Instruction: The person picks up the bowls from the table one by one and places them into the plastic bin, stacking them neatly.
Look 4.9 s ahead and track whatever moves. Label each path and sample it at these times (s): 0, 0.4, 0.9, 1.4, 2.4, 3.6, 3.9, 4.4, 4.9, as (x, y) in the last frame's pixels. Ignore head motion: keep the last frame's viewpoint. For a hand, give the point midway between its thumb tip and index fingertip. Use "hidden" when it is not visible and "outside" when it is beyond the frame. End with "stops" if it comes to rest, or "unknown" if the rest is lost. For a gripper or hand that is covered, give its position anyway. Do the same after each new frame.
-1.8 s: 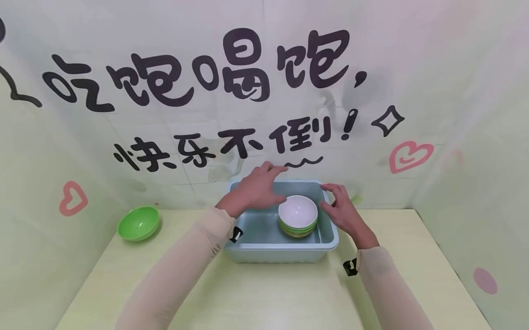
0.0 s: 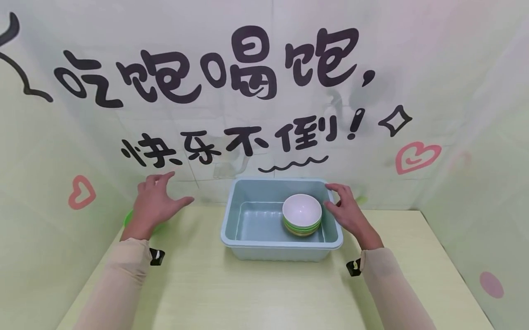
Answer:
green plastic bowl: (143, 221) (143, 221) (143, 221) (143, 221) (148, 216) (146, 216) (146, 215) (150, 208) (160, 197)
left hand: (176, 185) (165, 192) (154, 203) (154, 209) (151, 211) (149, 213) (148, 212) (153, 204) (165, 193)

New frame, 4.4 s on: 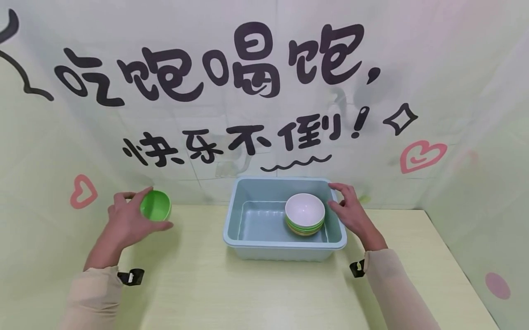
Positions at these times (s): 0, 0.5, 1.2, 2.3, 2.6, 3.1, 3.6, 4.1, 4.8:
green plastic bowl: (152, 208) (162, 197) (190, 185) (245, 168) (254, 166) (270, 169) (285, 166) (293, 167) (303, 181)
left hand: (154, 204) (166, 193) (194, 183) (247, 168) (256, 165) (271, 169) (285, 168) (293, 168) (304, 184)

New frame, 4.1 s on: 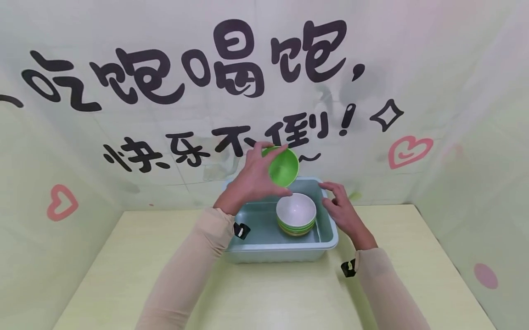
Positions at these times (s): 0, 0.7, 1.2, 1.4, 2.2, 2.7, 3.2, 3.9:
green plastic bowl: (281, 168) (292, 182) (297, 190) (298, 195) (297, 202) (298, 204) (298, 208) (298, 210)
left hand: (282, 169) (294, 184) (297, 193) (297, 198) (297, 204) (298, 205) (299, 211) (298, 212)

